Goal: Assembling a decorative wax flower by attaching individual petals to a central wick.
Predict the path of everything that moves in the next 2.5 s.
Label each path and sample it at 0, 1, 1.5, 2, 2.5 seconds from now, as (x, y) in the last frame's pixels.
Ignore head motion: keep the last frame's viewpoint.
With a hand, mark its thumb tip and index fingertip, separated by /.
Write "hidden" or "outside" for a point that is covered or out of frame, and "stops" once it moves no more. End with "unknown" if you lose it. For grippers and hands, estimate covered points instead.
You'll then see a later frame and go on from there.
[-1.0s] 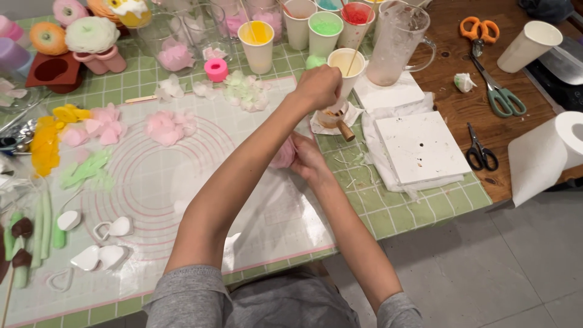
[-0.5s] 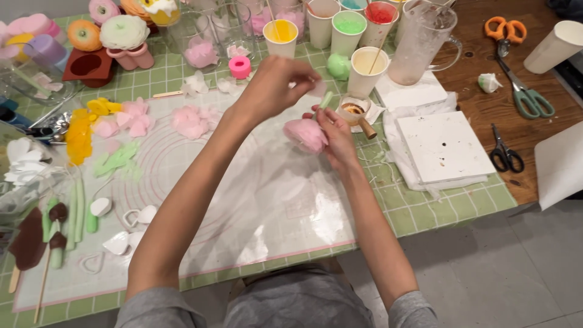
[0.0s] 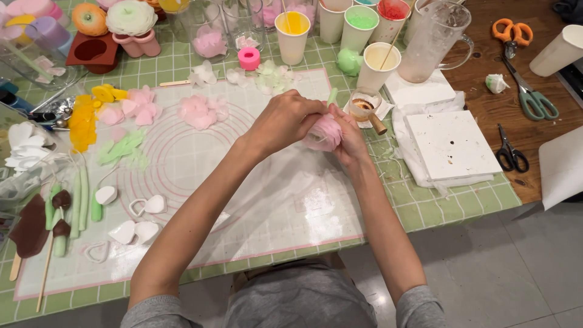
left hand: (318, 116)/(324, 110) (301, 119)/(327, 113) (301, 122)/(326, 115) (301, 106)/(320, 105) (305, 120)/(320, 115)

